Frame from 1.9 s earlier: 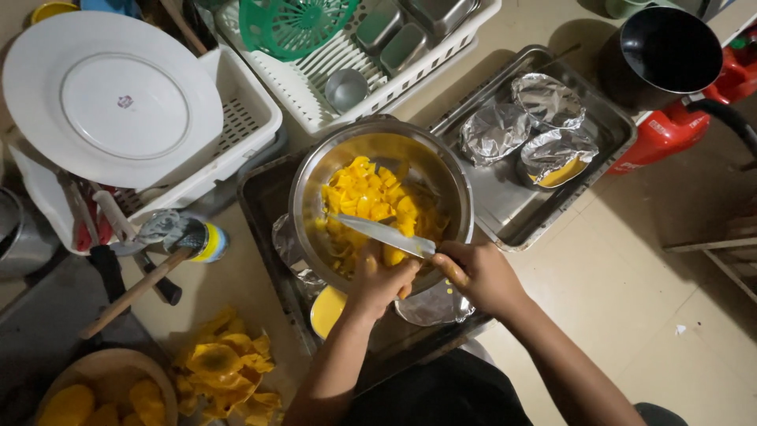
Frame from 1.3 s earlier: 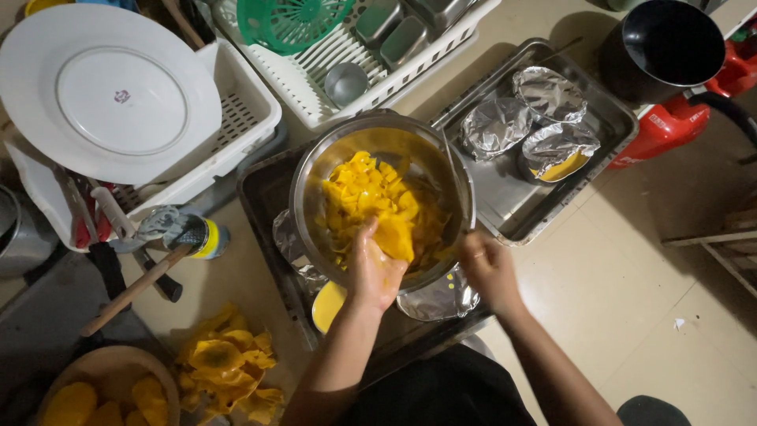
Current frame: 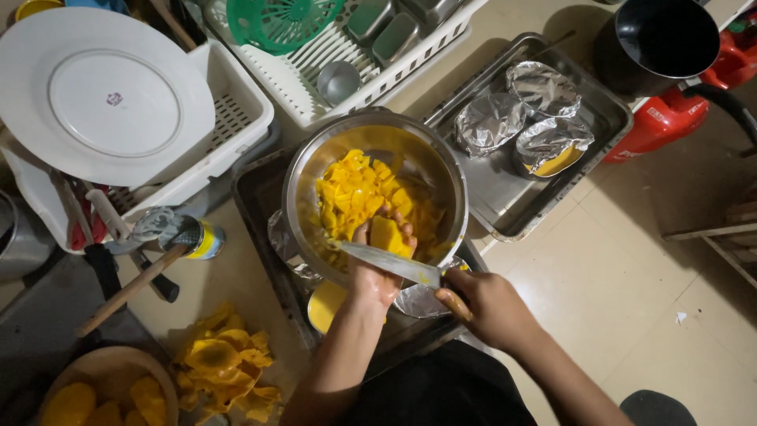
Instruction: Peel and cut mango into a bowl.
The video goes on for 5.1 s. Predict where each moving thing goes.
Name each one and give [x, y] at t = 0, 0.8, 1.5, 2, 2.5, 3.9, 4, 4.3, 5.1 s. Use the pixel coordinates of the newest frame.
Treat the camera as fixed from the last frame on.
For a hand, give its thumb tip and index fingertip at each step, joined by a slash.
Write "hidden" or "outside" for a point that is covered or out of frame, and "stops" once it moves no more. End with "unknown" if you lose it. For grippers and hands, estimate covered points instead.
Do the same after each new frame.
kitchen knife with black handle: [409, 270] [410, 247] [407, 219] [402, 251] [403, 231] [397, 253] [400, 241] [395, 266] [415, 239]
peeled mango: [388, 240] [394, 242] [381, 245] [382, 240] [395, 249] [389, 253] [394, 264] [379, 244] [396, 239]
left hand: [369, 217]/[385, 210] [370, 215]/[393, 208] [359, 221]/[392, 200] [355, 215]/[384, 205] [370, 218]/[398, 211] [371, 224]/[395, 214] [376, 227]/[401, 223] [367, 224]/[380, 212] [376, 212]/[398, 196]
right hand: [436, 293]/[448, 286] [431, 271]/[453, 265] [428, 249]/[450, 245] [427, 274]/[441, 263] [425, 256]/[447, 253] [423, 276]/[443, 261] [425, 268]/[445, 255] [423, 283]/[436, 266] [443, 259]/[447, 264]

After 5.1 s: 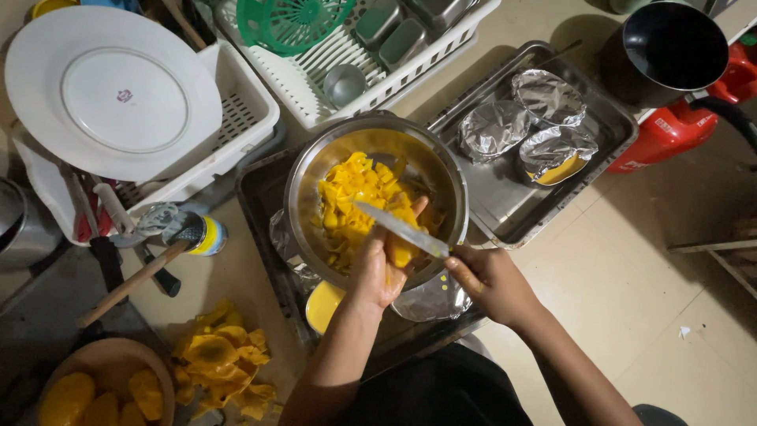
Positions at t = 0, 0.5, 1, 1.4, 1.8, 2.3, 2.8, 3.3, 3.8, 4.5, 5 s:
kitchen knife with black handle: [420, 240] [445, 224] [445, 223] [441, 230] [443, 229] [440, 211] [434, 212] [416, 251] [408, 232] [403, 241] [399, 257]
peeled mango: [401, 240] [394, 246] [398, 242] [387, 249] [400, 239] [401, 236] [384, 246] [395, 246] [400, 264] [391, 255] [385, 253]
left hand: [382, 213]/[404, 198] [387, 228]/[400, 209] [380, 223]/[407, 198] [377, 233]/[382, 212] [364, 219]/[393, 198] [404, 230]/[399, 215] [356, 226]/[378, 213] [371, 220]/[395, 213] [381, 234]/[411, 210] [370, 226]/[401, 205] [367, 225]/[403, 201]
right hand: [448, 261]/[451, 266] [471, 248]/[475, 280] [472, 248]/[475, 281] [466, 254]/[464, 284] [468, 254]/[465, 282] [417, 255]/[429, 246] [422, 248]/[425, 250] [442, 269]/[458, 268] [433, 260]/[449, 252] [430, 263]/[443, 255] [432, 271]/[448, 270]

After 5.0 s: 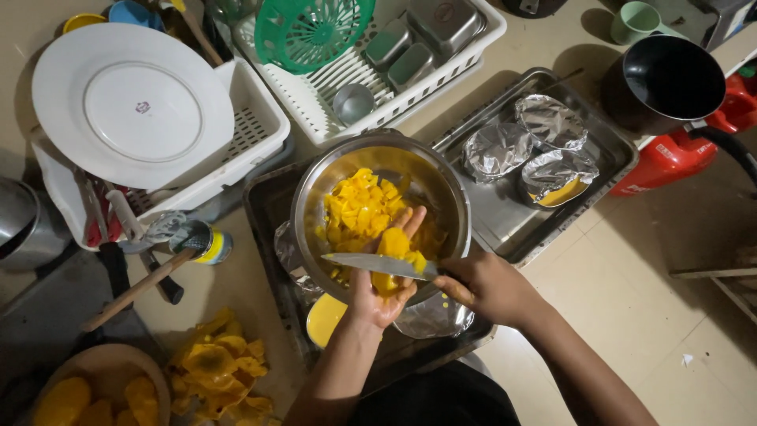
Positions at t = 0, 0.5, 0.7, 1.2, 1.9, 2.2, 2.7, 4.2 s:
kitchen knife with black handle: [402, 267] [388, 248] [387, 242] [391, 244] [398, 255] [406, 235] [404, 240] [393, 244]
left hand: [372, 235]/[408, 213] [356, 240]/[390, 219] [356, 240]/[390, 209] [364, 239]/[403, 215] [364, 234]/[375, 220] [371, 237]/[397, 241] [372, 235]/[395, 220] [351, 229]/[381, 202]
right hand: [435, 283]/[450, 282] [417, 267]/[426, 256] [414, 261]/[431, 260] [419, 264]/[432, 262] [421, 272]/[435, 267] [430, 257]/[448, 252] [429, 263]/[443, 254] [414, 269]/[424, 273]

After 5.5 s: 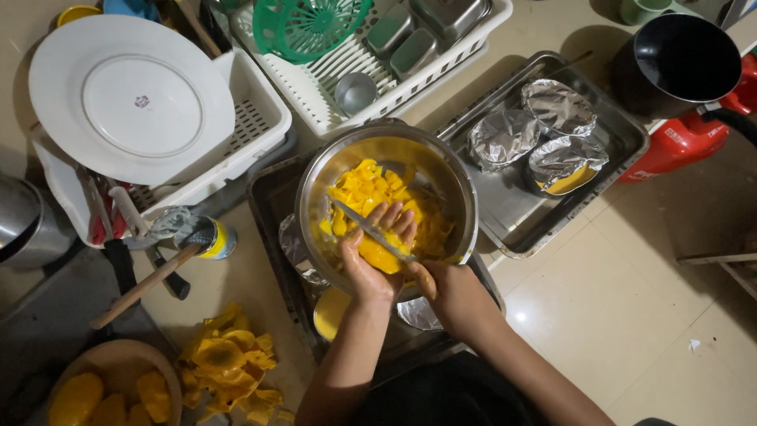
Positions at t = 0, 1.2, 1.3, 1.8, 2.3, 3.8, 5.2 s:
kitchen knife with black handle: [387, 244] [389, 245] [390, 244] [393, 242] [393, 238] [441, 194] [412, 246]
peeled mango: [378, 252] [376, 250] [377, 249] [383, 250] [385, 247] [402, 224] [392, 242]
left hand: [356, 231]/[383, 202] [351, 220]/[390, 200] [353, 220]/[389, 200] [359, 220]/[401, 200] [362, 222]/[392, 185] [390, 227]/[389, 190] [372, 216]/[394, 197]
right hand: [411, 268]/[421, 281] [417, 267]/[434, 299] [417, 267]/[433, 297] [420, 264]/[433, 299] [415, 259]/[416, 275] [432, 241]/[433, 261] [440, 269]/[460, 260]

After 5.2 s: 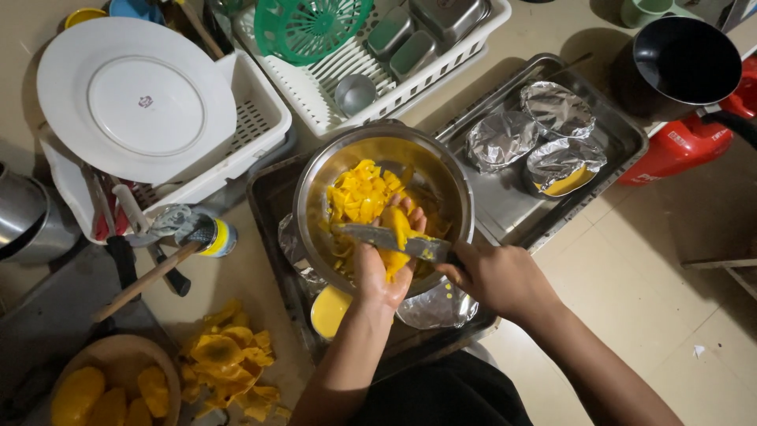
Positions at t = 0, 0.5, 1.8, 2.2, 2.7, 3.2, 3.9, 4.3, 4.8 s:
kitchen knife with black handle: [414, 246] [412, 230] [412, 243] [409, 257] [412, 250] [403, 243] [405, 244] [406, 242] [416, 253]
left hand: [375, 215]/[397, 197] [379, 227]/[403, 207] [386, 215]/[404, 207] [380, 220]/[400, 202] [379, 222]/[398, 203] [383, 220]/[401, 208] [372, 225]/[390, 213] stops
right hand: [441, 269]/[461, 260] [430, 253]/[459, 250] [431, 265]/[458, 261] [435, 274]/[456, 270] [431, 270]/[459, 266] [417, 265]/[438, 250] [422, 265]/[444, 254] [428, 264]/[448, 258] [445, 271]/[456, 271]

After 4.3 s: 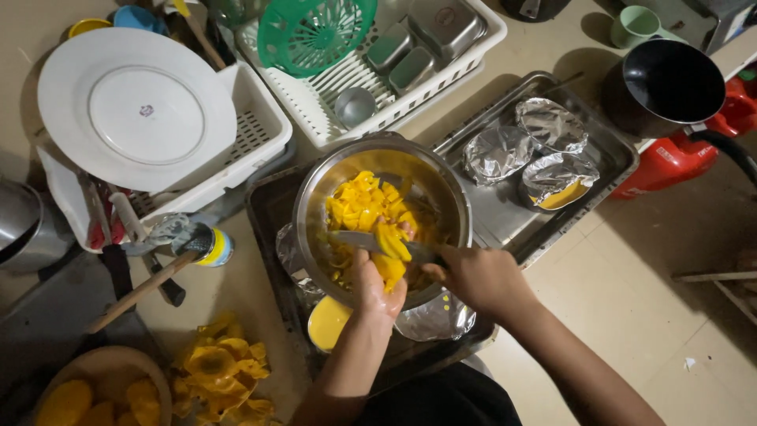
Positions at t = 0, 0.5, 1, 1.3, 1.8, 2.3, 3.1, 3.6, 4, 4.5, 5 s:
kitchen knife with black handle: [405, 248] [415, 260] [416, 262] [416, 256] [419, 251] [412, 251] [396, 247] [392, 240] [397, 248] [408, 266] [403, 274]
peeled mango: [389, 256] [394, 251] [402, 257] [405, 255] [400, 254] [403, 260] [400, 263] [391, 265] [386, 255] [392, 252] [386, 254]
left hand: [363, 231]/[387, 218] [366, 231]/[391, 215] [385, 230]/[404, 216] [388, 229]/[410, 214] [376, 230]/[403, 210] [385, 231]/[413, 212] [385, 235]/[403, 225] [373, 239]/[394, 225] [366, 233]/[385, 221] [381, 227]/[397, 225] [365, 229]/[386, 230]
right hand: [427, 271]/[446, 265] [444, 278]/[455, 278] [446, 268]/[464, 285] [444, 261]/[457, 281] [450, 260]/[465, 280] [442, 265]/[450, 275] [412, 265]/[431, 266] [411, 262]/[428, 263] [427, 262]/[436, 274] [435, 276]/[447, 281] [433, 288]/[443, 286]

